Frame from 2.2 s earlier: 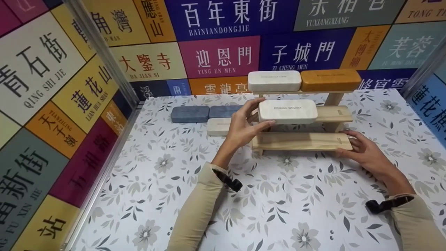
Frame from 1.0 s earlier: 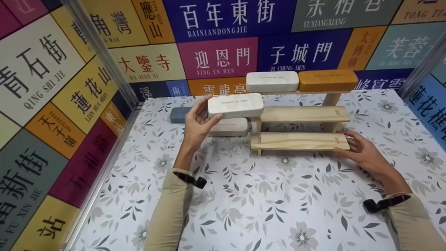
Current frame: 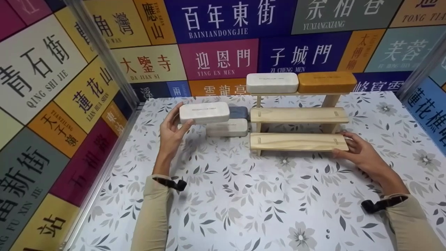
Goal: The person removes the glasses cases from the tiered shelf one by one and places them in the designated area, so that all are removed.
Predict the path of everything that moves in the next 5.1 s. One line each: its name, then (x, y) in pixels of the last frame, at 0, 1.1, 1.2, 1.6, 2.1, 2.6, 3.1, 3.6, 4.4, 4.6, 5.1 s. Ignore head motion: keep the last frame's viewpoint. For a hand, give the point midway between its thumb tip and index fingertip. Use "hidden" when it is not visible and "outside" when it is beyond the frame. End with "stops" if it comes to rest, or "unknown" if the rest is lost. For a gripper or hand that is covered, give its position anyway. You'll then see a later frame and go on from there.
white glasses case: (204, 113) (186, 119) (185, 121) (182, 125) (182, 128) stops
left hand: (192, 109) (176, 116) (173, 118) (172, 120) (172, 123) (175, 125) (176, 125) (177, 124) (201, 110) (216, 107) (246, 99)

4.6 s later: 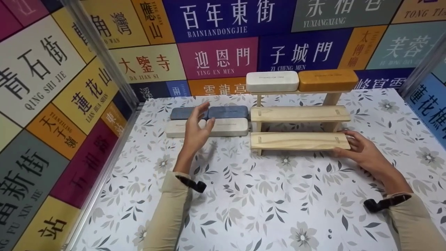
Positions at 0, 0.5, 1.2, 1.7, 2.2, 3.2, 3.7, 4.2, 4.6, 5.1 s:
white glasses case: (272, 82) (272, 82) (273, 82) (272, 84) (268, 88) (257, 99) (243, 109) (230, 118) (223, 127) (224, 135)
left hand: (216, 107) (246, 98) (260, 80) (259, 85) (254, 89) (241, 99) (228, 108) (216, 116) (210, 123) (211, 131)

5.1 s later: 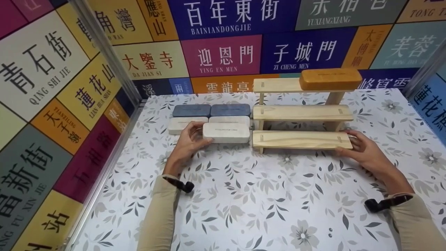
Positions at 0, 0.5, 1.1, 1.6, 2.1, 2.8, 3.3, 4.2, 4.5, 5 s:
left hand: (214, 128) (214, 135) (216, 136) (216, 136) (215, 135) (212, 126) (225, 118) (266, 96) (275, 87) (296, 81)

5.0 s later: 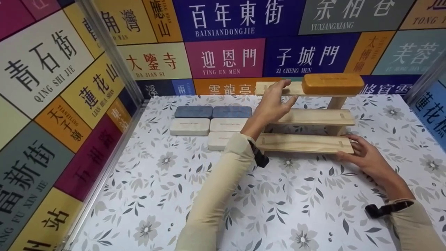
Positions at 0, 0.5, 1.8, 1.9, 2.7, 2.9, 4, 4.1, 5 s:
orange glasses case: (332, 84) (332, 84) (332, 85) (332, 86) (318, 96) (306, 98) (250, 111) (247, 111) (207, 122)
left hand: (299, 85) (313, 81) (318, 85) (319, 88) (303, 98) (289, 101) (233, 108) (230, 109) (193, 116)

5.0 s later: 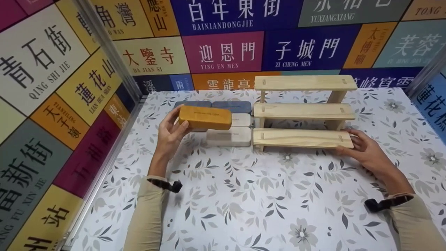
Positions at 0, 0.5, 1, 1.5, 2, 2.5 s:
orange glasses case: (205, 118) (188, 126) (183, 131) (183, 134) stops
left hand: (191, 111) (174, 120) (170, 124) (170, 129) (175, 131) (176, 129)

